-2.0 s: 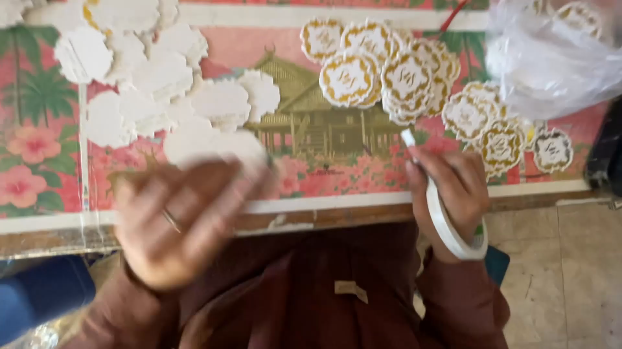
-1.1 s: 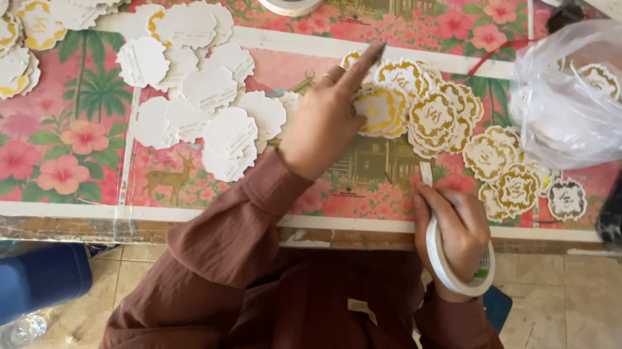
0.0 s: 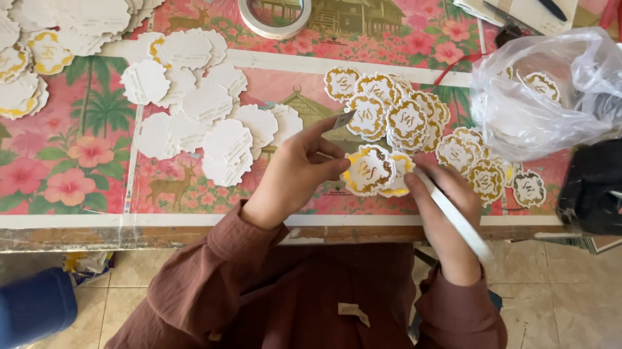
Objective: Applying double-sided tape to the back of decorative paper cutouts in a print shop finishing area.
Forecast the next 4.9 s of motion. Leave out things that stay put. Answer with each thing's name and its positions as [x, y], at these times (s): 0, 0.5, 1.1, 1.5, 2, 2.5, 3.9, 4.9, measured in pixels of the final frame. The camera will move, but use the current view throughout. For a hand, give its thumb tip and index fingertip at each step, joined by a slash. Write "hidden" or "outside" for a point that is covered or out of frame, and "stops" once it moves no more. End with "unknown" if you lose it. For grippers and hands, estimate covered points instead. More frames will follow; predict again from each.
white double-sided tape roll: [455, 217] [420, 268] [428, 271] [406, 264] [416, 277] [438, 291] [426, 282] [420, 269]
small metal cutter blade: [344, 119] [320, 139] [337, 187] [322, 232] [334, 226] [345, 217] [358, 205] [339, 182]
gold-bordered paper cutout: [368, 170] [360, 199] [318, 217] [318, 207] [322, 208] [325, 210] [327, 221] [357, 230]
left hand: [348, 163]/[337, 121] [341, 190]/[323, 134] [328, 237]/[327, 183] [300, 246]/[315, 225] [340, 259]/[333, 221] [322, 235]/[347, 210] [337, 230]/[354, 197] [359, 260]/[343, 177]
right hand: [402, 174]/[414, 163] [378, 208]/[377, 201] [380, 236]/[381, 215] [349, 226]/[345, 203] [367, 228]/[375, 209] [401, 246]/[404, 234] [382, 238]/[381, 229] [369, 251]/[362, 235]

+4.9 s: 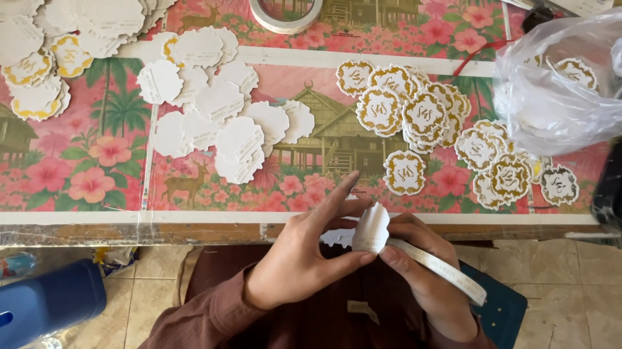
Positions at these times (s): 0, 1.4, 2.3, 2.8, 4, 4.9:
white double-sided tape roll: [437, 269] [446, 265] [470, 269] [475, 268] [410, 290] [412, 242]
small metal cutter blade: [352, 178] [320, 159] [336, 162] [331, 147] [336, 179] [322, 228]
gold-bordered paper cutout: [370, 229] [344, 211] [340, 201] [325, 190] [245, 152] [245, 152]
gold-bordered paper cutout: hidden [335, 238] [342, 231] [341, 224] [345, 213] [321, 208]
gold-bordered paper cutout: hidden [379, 219] [395, 208] [403, 205] [396, 206] [396, 206]
left hand: [373, 260]/[356, 173] [325, 207]/[317, 155] [323, 196]/[326, 160] [293, 178]/[324, 144] [325, 224]/[329, 178] [301, 243]/[315, 221]
right hand: [384, 250]/[377, 233] [388, 225]/[396, 232] [416, 218]/[421, 228] [424, 217]/[428, 223] [350, 235]/[353, 225] [345, 218]/[334, 198]

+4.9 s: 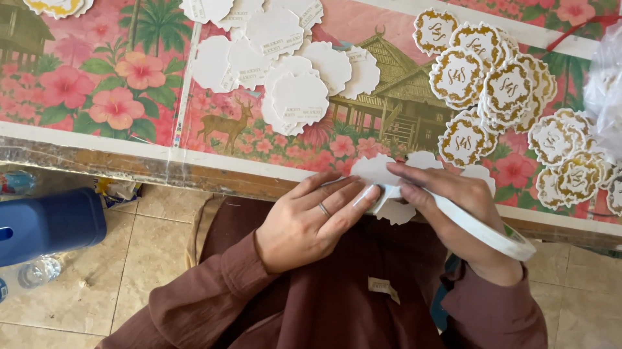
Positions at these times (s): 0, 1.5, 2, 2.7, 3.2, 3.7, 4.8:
white double-sided tape roll: [481, 230] [493, 280] [494, 273] [490, 273] [479, 263] [458, 271] [496, 292]
small metal cutter blade: [381, 199] [337, 129] [333, 85] [389, 138] [381, 202] [392, 200] [369, 138]
gold-bordered paper cutout: [377, 176] [306, 98] [282, 75] stops
gold-bordered paper cutout: [397, 208] [411, 207] [428, 189] [388, 191] [381, 185] [381, 181] [335, 139]
gold-bordered paper cutout: [424, 164] [424, 164] [424, 164] [424, 164] [424, 164] [424, 164] [436, 198]
left hand: [352, 211]/[375, 190] [316, 137]/[323, 114] [334, 127]/[328, 76] [372, 190]/[383, 138] [350, 215]/[374, 195] [359, 213]/[387, 195] [365, 182]/[367, 136]
right hand: [404, 191]/[392, 167] [435, 219]/[443, 213] [436, 205]/[456, 206] [451, 228]/[458, 213] [419, 211]/[416, 186] [394, 224]/[410, 191] [434, 224]/[439, 209]

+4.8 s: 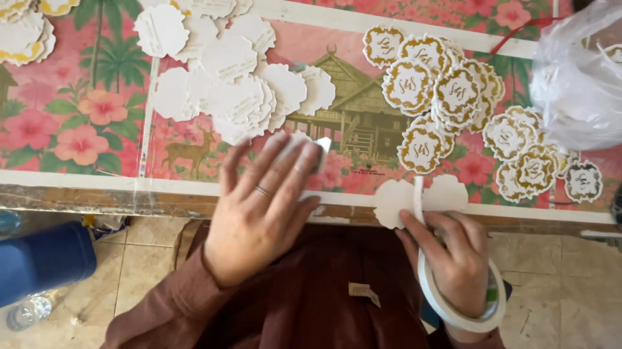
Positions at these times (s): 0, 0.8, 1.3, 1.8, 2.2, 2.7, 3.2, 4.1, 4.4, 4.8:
white double-sided tape roll: [461, 289] [479, 262] [449, 281] [477, 282] [452, 287] [449, 276] [459, 279] [497, 296] [522, 282] [484, 271]
small metal cutter blade: [320, 153] [369, 156] [342, 135] [353, 143] [362, 187] [361, 219] [369, 217] [290, 141] [330, 153] [399, 171]
gold-bordered paper cutout: [398, 203] [400, 208] [387, 198] [359, 207] [361, 206] [361, 201] [367, 200] [276, 134] [282, 134] [272, 129]
gold-bordered paper cutout: [445, 195] [445, 195] [445, 195] [445, 195] [445, 195] [445, 195] [445, 195] [440, 211] [470, 217] [416, 212]
left hand: [323, 194]/[314, 152] [371, 210]/[370, 155] [362, 194]/[344, 133] [356, 187]/[350, 135] [352, 225]/[360, 180] [332, 232]/[356, 211] [361, 237]/[369, 212] [271, 145]/[278, 132] [323, 191]/[326, 146] [396, 220]/[392, 167]
right hand: [400, 228]/[402, 213] [427, 213]/[430, 213] [401, 214]/[411, 212] [433, 239]/[443, 211] [400, 234]/[404, 211] [397, 222]/[397, 198] [407, 233]/[415, 213] [442, 234]/[447, 220] [491, 231]/[504, 238] [433, 226]/[449, 236]

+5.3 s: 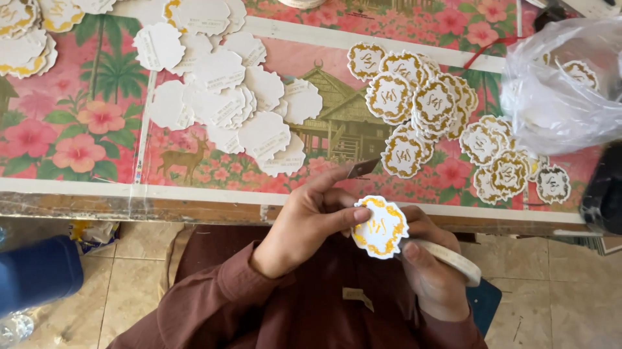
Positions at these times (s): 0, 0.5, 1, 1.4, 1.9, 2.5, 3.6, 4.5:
white double-sided tape roll: [442, 260] [439, 253] [438, 281] [442, 274] [435, 300] [445, 269] [465, 291] [454, 284]
small metal cutter blade: [363, 168] [366, 177] [328, 145] [366, 172] [370, 212] [332, 195] [368, 225] [433, 230]
gold-bordered paper cutout: [379, 227] [382, 233] [387, 205] [364, 198] [361, 194] [359, 194] [364, 206] [307, 147]
gold-bordered paper cutout: [403, 155] [403, 155] [403, 155] [403, 155] [403, 155] [403, 155] [403, 155] [392, 202]
gold-bordered paper cutout: [414, 144] [414, 144] [414, 144] [414, 144] [414, 144] [414, 144] [414, 144] [405, 184]
left hand: [365, 214]/[363, 168] [369, 222]/[376, 177] [354, 196]/[332, 138] [354, 205]/[362, 166] [356, 243]/[368, 206] [335, 225]/[327, 192] [358, 237]/[367, 221] [394, 234]/[428, 223]
right hand: [408, 246]/[395, 240] [408, 237]/[399, 226] [399, 220]/[403, 211] [399, 230]/[409, 215] [385, 245]/[405, 207] [394, 217]/[393, 202] [417, 223]/[424, 209] [404, 233]/[408, 226]

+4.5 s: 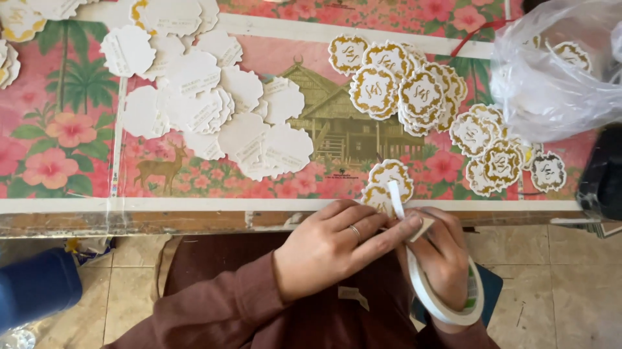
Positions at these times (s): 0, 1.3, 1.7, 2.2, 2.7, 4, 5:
white double-sided tape roll: [445, 281] [438, 249] [438, 247] [425, 316] [450, 272] [438, 246] [446, 248]
small metal cutter blade: [420, 228] [350, 212] [354, 208] [359, 206] hidden [315, 155] [353, 218]
gold-bordered paper cutout: [379, 199] [346, 193] [345, 192] [347, 195] [301, 175] [225, 89] [225, 89]
gold-bordered paper cutout: [391, 179] [384, 175] [384, 175] [384, 175] [384, 193] [342, 201] [348, 193]
left hand: [380, 233]/[413, 221] [319, 223]/[342, 207] [324, 224]/[350, 205] [343, 234]/[359, 203] [285, 190]/[307, 185] [342, 211]/[315, 149] [326, 230]/[347, 211]
right hand: [392, 230]/[396, 222] [368, 210]/[355, 187] [367, 208]/[378, 174] [364, 249]/[360, 242] [390, 225]/[399, 200] [387, 205]/[379, 201] [377, 214]/[372, 186]

